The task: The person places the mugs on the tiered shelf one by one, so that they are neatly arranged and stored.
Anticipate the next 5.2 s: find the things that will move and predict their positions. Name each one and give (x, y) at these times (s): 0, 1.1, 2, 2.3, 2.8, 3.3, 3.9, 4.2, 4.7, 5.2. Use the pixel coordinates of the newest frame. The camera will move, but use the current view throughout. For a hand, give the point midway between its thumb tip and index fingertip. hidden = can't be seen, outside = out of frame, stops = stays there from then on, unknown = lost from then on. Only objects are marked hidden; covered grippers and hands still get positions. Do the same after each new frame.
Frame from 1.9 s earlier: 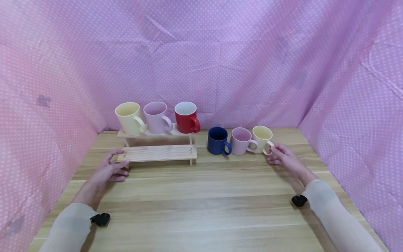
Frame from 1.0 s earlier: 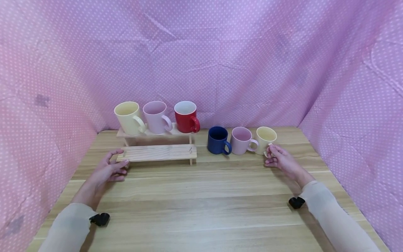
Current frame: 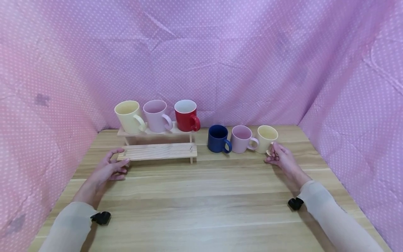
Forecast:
pale yellow mug: (267, 139) (273, 131) (228, 137) (204, 139) (162, 140) (143, 145) (135, 144) stops
right hand: (273, 149) (282, 145) (243, 149) (217, 150) (173, 151) (151, 152) (141, 151) stops

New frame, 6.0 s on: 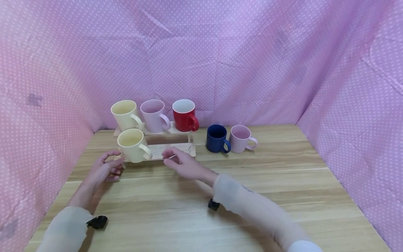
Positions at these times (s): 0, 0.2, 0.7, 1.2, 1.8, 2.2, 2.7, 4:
right hand: (160, 158) (182, 154) (241, 139) (257, 139) (251, 143) (251, 143) (250, 145) (251, 148)

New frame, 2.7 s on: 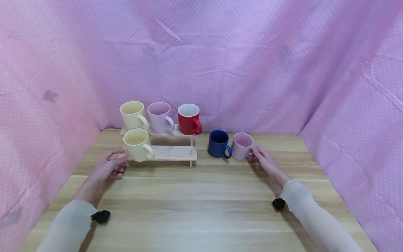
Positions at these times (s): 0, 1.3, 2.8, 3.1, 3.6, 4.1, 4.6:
pink mug: (242, 146) (242, 146) (248, 138) (242, 135) (220, 138) (197, 141) (185, 145)
right hand: (251, 151) (251, 154) (260, 152) (256, 151) (235, 153) (211, 153) (196, 157)

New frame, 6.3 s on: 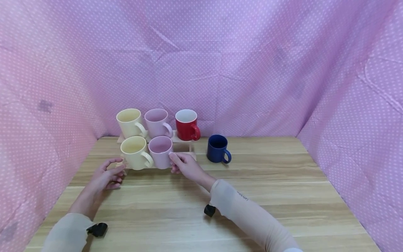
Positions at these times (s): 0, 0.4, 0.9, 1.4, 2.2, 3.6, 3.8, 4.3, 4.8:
right hand: (167, 161) (167, 160) (167, 161) (174, 154) (228, 141) (225, 153) (224, 155) stops

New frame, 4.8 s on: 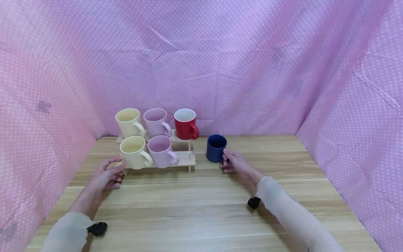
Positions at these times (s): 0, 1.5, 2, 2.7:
dark blue mug: (217, 148) (213, 152) (201, 153) (188, 150)
right hand: (223, 156) (225, 161) (212, 161) (196, 159)

